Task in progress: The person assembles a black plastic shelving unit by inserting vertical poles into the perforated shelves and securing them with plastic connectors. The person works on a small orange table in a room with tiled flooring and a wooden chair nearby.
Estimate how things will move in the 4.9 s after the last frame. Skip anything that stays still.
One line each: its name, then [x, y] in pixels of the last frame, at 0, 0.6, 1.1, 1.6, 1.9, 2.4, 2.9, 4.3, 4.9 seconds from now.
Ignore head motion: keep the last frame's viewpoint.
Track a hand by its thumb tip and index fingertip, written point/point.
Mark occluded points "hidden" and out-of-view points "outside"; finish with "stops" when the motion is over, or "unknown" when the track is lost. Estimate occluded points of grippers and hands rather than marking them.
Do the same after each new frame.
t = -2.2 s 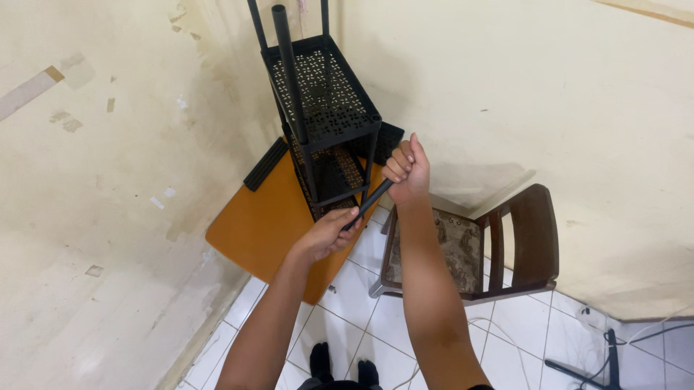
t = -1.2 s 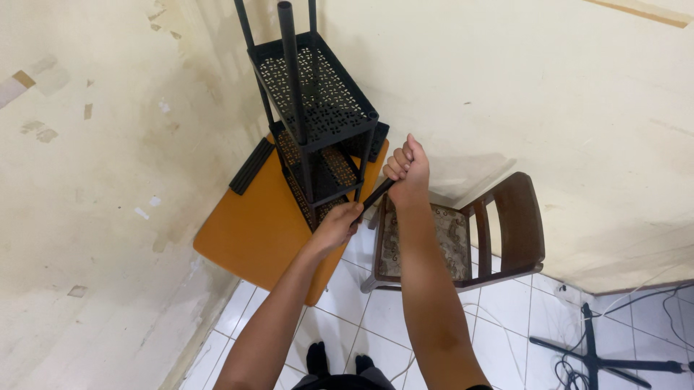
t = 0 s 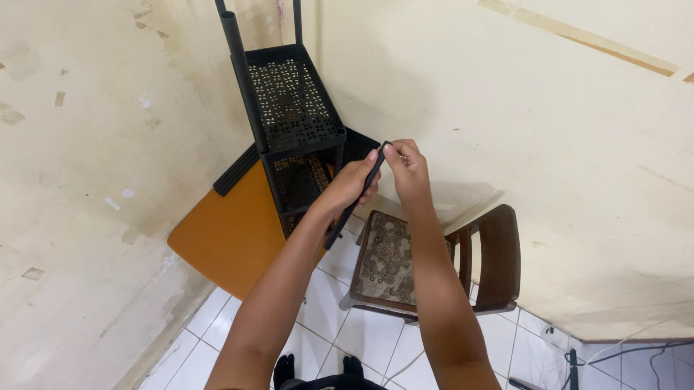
black plastic pole: [357, 195] [390, 170] [418, 147] [414, 126] [407, 86] [396, 35] [377, 37] [368, 40] [368, 38]
left hand: [372, 151]/[371, 183] [401, 150]/[399, 171] [385, 163]/[382, 191] [387, 162]/[376, 165] [369, 132]/[380, 134] [366, 110]/[366, 99] [359, 106]/[360, 96] stops
right hand: [388, 148]/[381, 155] [432, 114]/[418, 121] [479, 98]/[448, 107] [449, 91]/[429, 98] [396, 82]/[386, 99] [380, 63]/[385, 42] [370, 66]/[373, 34] [358, 84]/[364, 65] [357, 31]/[367, 13]

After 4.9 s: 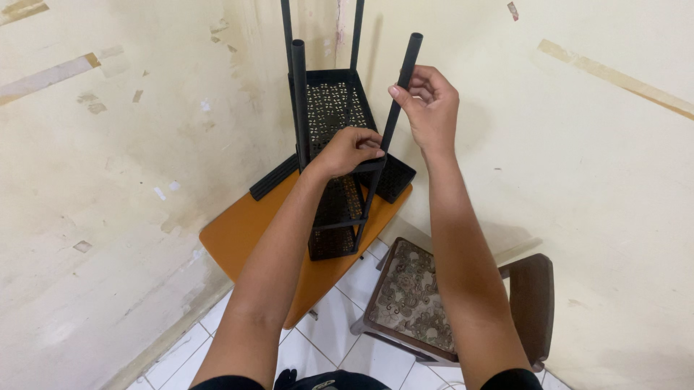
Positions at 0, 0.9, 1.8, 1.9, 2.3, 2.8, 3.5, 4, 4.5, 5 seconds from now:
right hand: [390, 88]/[401, 73] [401, 74]/[409, 56] [406, 48]/[415, 36] [408, 47]/[411, 39] [412, 46]/[412, 41] [409, 40]/[406, 33] [411, 43]/[406, 43] [404, 51]/[405, 51] [409, 48]/[410, 41] [417, 43]/[402, 54]

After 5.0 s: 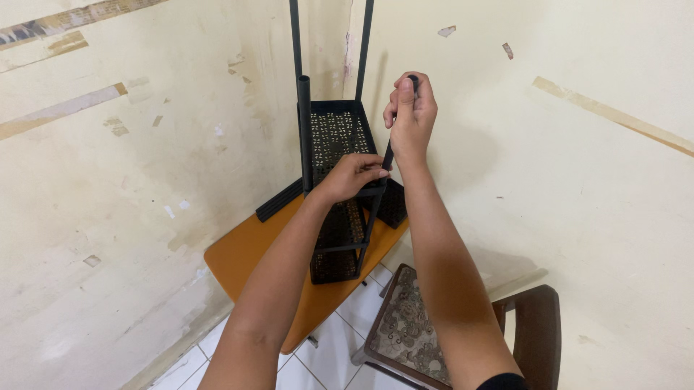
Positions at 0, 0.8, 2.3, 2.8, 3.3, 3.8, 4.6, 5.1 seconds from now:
left hand: [385, 173]/[389, 168] [384, 175]/[386, 170] [382, 178]/[388, 174] [385, 181]/[383, 175] [386, 181]/[377, 179] [388, 181]/[376, 178] [383, 182]/[383, 180] [383, 183]/[384, 177]
right hand: [409, 75]/[396, 85] [406, 106]/[390, 124] [397, 86]/[397, 80] [407, 83]/[399, 84] [400, 92]/[391, 108] [404, 94]/[394, 114] [399, 116]/[388, 129] [392, 123]/[384, 126]

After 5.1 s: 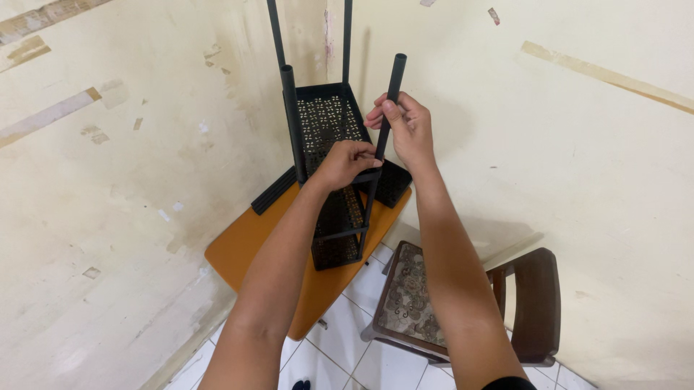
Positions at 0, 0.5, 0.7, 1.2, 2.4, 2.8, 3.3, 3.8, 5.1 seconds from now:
left hand: [379, 163]/[379, 157] [377, 164]/[378, 156] [378, 162]/[379, 156] [377, 160]/[381, 143] [378, 159]/[384, 152] stops
right hand: [385, 99]/[377, 104] [380, 126]/[385, 117] [379, 127]/[385, 119] [378, 124]/[391, 102] [377, 96]/[394, 76] [381, 94]/[393, 80] [381, 71]/[399, 59] [391, 66]/[400, 62] [386, 78]/[388, 67]

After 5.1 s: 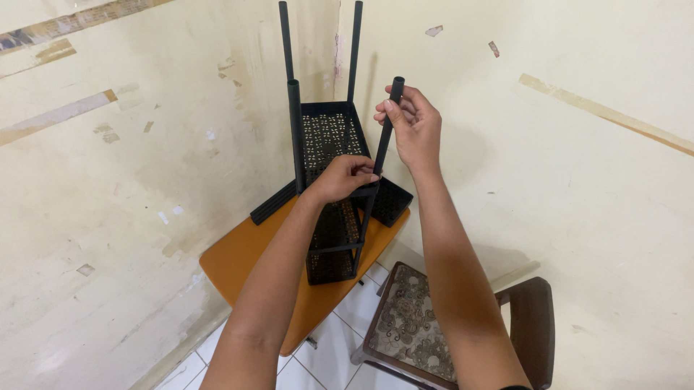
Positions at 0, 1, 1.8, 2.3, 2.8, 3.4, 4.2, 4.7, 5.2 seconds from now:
black plastic pole: [387, 127] [388, 128] [392, 129] [389, 127] [390, 127] [386, 126] [378, 128] stops
left hand: [377, 178]/[379, 171] [377, 179]/[382, 172] [375, 178]/[382, 173] [375, 178]/[384, 169] [378, 180]/[379, 176] [359, 163]/[363, 155] [310, 117]/[314, 142] [309, 120]/[311, 145] [306, 122]/[310, 146]
right hand: [385, 99]/[387, 89] [383, 102]/[390, 87] [386, 105]/[392, 93] [385, 92]/[396, 81] [393, 91]/[392, 90] [409, 95]/[392, 112] [413, 95]/[395, 116] [387, 104]/[388, 134] [381, 109]/[380, 135]

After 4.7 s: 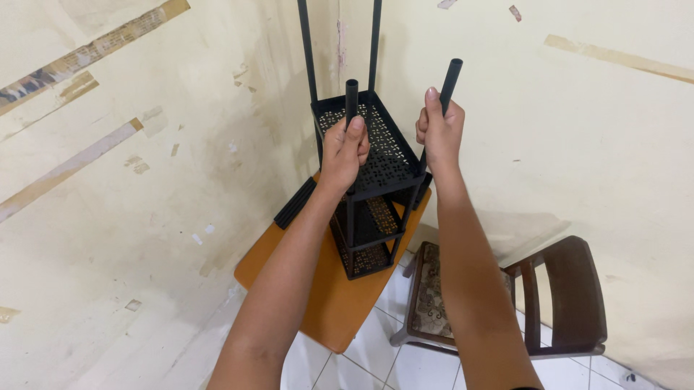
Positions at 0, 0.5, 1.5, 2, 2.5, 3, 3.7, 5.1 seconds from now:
black plastic pole: [438, 118] [435, 121] [449, 123] [463, 112] [479, 92] stops
left hand: [356, 117]/[358, 142] [355, 121]/[359, 145] [352, 123]/[355, 149] [390, 154]/[369, 150] [499, 189]/[504, 176] [474, 189]/[473, 177] [454, 209]/[452, 199] [435, 228]/[424, 208]
right hand: [433, 89]/[435, 119] [428, 95]/[427, 122] [417, 116]/[429, 143] [427, 156]/[425, 153] [470, 155]/[468, 151] [479, 170]/[477, 169] [468, 195]/[467, 195] [438, 221]/[437, 208]

